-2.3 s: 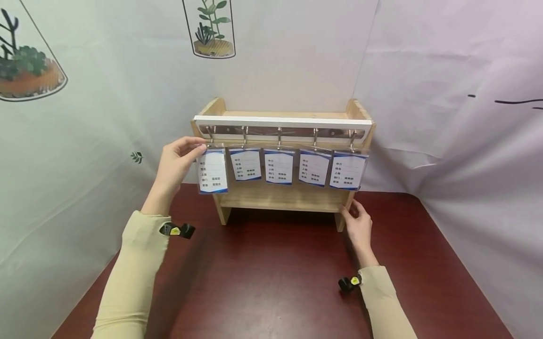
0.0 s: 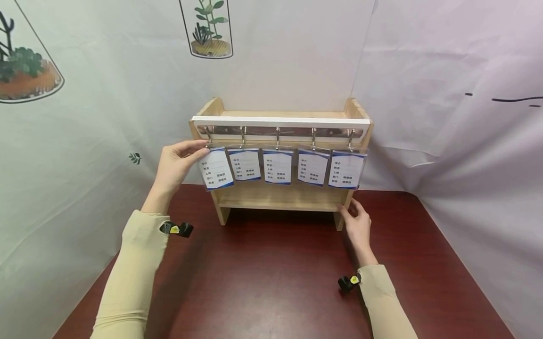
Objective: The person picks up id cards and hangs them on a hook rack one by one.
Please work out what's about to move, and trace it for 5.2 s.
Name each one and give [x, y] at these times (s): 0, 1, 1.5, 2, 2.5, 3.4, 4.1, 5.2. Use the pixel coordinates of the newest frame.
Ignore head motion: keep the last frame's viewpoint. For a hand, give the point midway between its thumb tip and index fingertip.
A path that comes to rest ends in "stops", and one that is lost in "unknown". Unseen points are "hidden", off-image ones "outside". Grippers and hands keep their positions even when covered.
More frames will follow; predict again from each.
left hand: [201, 145] [202, 145] [202, 145] [202, 146] [196, 150] [198, 181] stops

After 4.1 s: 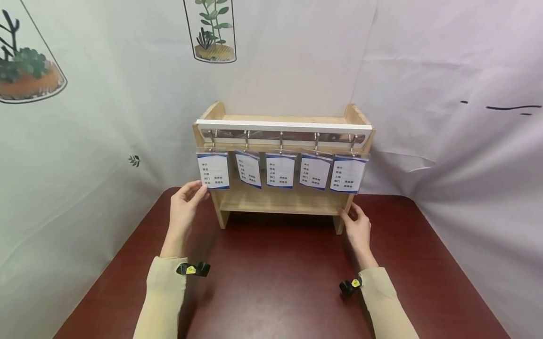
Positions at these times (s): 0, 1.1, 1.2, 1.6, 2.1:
left hand: [199, 186] [199, 188] [198, 187] [195, 188] [180, 195]
right hand: [342, 206] [342, 207] [342, 206] [342, 213] [369, 220]

